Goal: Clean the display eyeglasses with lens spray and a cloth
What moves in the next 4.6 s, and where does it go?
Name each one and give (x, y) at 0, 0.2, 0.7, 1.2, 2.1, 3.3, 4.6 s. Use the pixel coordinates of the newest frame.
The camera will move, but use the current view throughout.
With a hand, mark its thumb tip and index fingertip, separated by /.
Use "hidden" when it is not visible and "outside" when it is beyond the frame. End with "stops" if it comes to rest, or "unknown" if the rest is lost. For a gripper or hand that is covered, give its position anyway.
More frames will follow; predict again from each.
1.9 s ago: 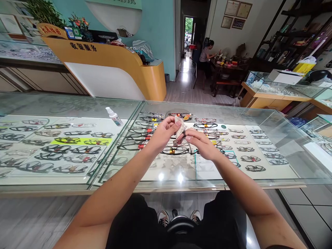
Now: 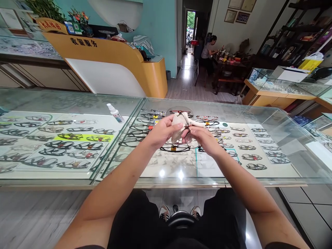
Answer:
thin dark-framed eyeglasses: (187, 127) (187, 127) (188, 128) (188, 127) (186, 127) (192, 123) (193, 124)
beige cleaning cloth: (181, 124) (181, 124) (181, 124) (182, 125) (180, 123) (187, 120) (186, 121)
left hand: (186, 125)/(185, 120) (188, 126)/(185, 124) (189, 126)/(185, 125) (182, 118)/(182, 124) (188, 127)/(184, 121) (187, 113)/(187, 119) (189, 117)/(189, 119)
right hand: (190, 131)/(183, 138) (189, 131)/(181, 138) (188, 132)/(182, 139) (189, 129)/(183, 139) (187, 130)/(180, 137) (194, 126)/(188, 132) (194, 125)/(189, 133)

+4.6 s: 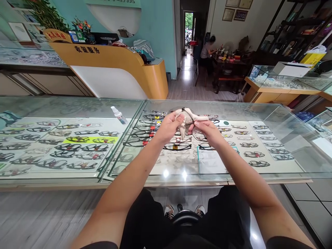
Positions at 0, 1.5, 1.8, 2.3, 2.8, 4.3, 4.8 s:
thin dark-framed eyeglasses: (192, 122) (195, 116) (195, 117) (198, 116) (199, 115) (200, 116) (200, 118)
beige cleaning cloth: (185, 120) (191, 132) (190, 133) (194, 128) (195, 128) (196, 130) (195, 131)
left hand: (187, 116)/(188, 118) (195, 119)/(192, 130) (198, 122)/(192, 129) (201, 127)/(197, 126) (198, 124)/(196, 128) (199, 128)/(200, 127) (195, 127)/(197, 129)
right hand: (193, 123)/(189, 131) (197, 119)/(188, 121) (197, 121)/(194, 131) (198, 117)/(189, 120) (200, 117)/(192, 121) stops

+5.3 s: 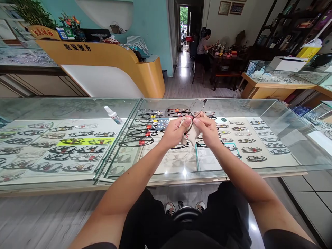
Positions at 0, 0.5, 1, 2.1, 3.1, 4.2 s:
thin dark-framed eyeglasses: (194, 117) (194, 116) (203, 112) (189, 118) (192, 118) (194, 115)
beige cleaning cloth: (191, 131) (191, 129) (186, 124) (186, 135) (195, 135) (192, 135)
left hand: (192, 119)/(191, 123) (197, 127)/(192, 126) (181, 109)/(186, 118) (187, 127)/(183, 131) (199, 132)/(194, 125) (199, 126)/(192, 128)
right hand: (194, 120)/(194, 130) (193, 118)/(190, 125) (205, 111)/(198, 114) (192, 120)/(191, 120) (193, 117)/(190, 121) (192, 117)/(189, 121)

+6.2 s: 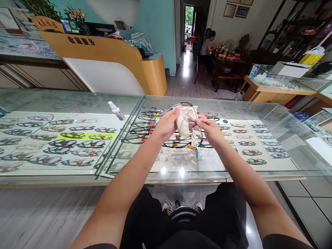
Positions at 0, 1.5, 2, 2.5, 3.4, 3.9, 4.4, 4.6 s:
thin dark-framed eyeglasses: (197, 122) (193, 128) (194, 127) (193, 125) (194, 125) (197, 123) stops
beige cleaning cloth: (184, 120) (186, 127) (186, 128) (185, 127) (187, 124) (191, 128) (188, 131) (189, 131)
left hand: (182, 107)/(186, 113) (191, 112)/(186, 123) (197, 122)/(189, 121) (196, 121)/(189, 117) (189, 112)/(190, 112) (190, 116)/(190, 122) (188, 119)/(184, 127) (192, 120)/(186, 127)

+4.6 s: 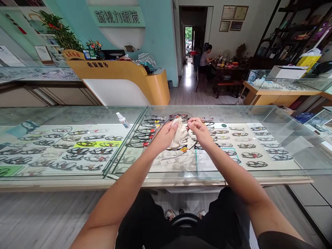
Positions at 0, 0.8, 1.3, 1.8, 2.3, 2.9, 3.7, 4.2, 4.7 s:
thin dark-framed eyeglasses: (188, 129) (196, 119) (199, 115) (201, 115) (186, 111) (186, 113) (189, 70) (179, 65) (180, 69)
beige cleaning cloth: (178, 133) (128, 144) (104, 150) stops
right hand: (187, 122)/(186, 130) (197, 114)/(196, 122) (200, 113)/(198, 115) (203, 112)/(199, 114) (213, 112)/(208, 107) (205, 114)/(203, 112) (222, 77)/(218, 68) (196, 79)/(206, 54) (195, 81)/(202, 61)

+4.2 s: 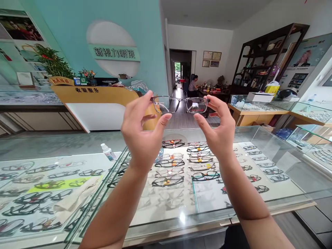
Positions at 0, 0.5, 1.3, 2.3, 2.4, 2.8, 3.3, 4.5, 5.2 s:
left hand: (172, 116)/(154, 94) (172, 115)/(156, 99) (175, 117)/(159, 102) (174, 118)/(157, 96) (174, 118)/(157, 97) (174, 118)/(153, 99) (177, 121)/(154, 103) (173, 115)/(159, 102) (175, 117)/(156, 101)
right hand: (197, 115)/(204, 95) (195, 116)/(200, 99) (195, 117)/(197, 99) (194, 117)/(203, 97) (193, 117)/(201, 99) (194, 116)/(198, 98) (192, 119)/(196, 100) stops

